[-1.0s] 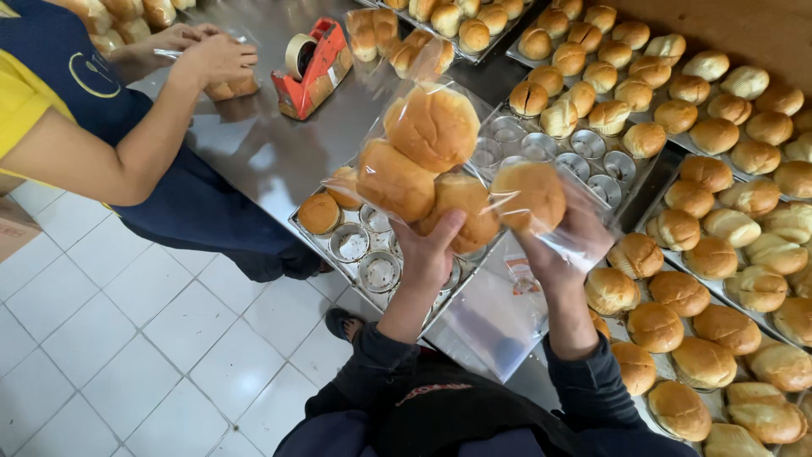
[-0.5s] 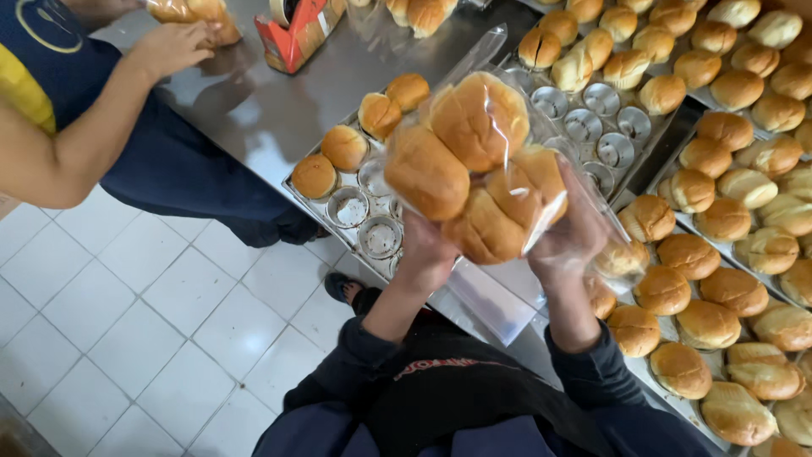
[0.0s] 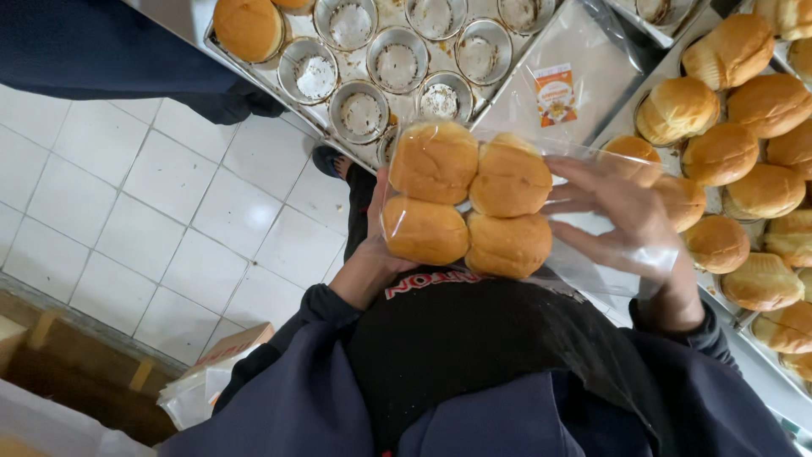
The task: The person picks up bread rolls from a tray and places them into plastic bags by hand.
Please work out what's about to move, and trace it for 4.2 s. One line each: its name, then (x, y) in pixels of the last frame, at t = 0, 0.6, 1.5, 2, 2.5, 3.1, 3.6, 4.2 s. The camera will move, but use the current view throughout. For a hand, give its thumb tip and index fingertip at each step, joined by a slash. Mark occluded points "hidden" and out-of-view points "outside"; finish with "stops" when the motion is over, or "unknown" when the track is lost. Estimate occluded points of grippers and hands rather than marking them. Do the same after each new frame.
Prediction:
clear plastic bag of bread rolls: (472, 203) (453, 167) outside outside outside outside outside hidden
golden bread roll: (511, 178) (478, 125) hidden hidden hidden hidden hidden hidden
empty clear plastic bag: (558, 95) (558, 95) (558, 95) (558, 95) (569, 118) (565, 111) (558, 110) (644, 145)
left hand: (356, 192)/(447, 162) (424, 153)/(508, 173) (390, 149)/(431, 155) (511, 204)/(517, 177) (523, 178)/(516, 177) (546, 148)/(572, 129) (551, 149)/(546, 142) (463, 169)/(530, 187)
right hand: (550, 245)/(553, 176) (585, 238)/(534, 190) (474, 46)/(466, 31) (619, 198)/(618, 186) (563, 203)/(576, 178) (520, 204)/(526, 208) (513, 190)/(522, 182) (714, 173)/(710, 173)

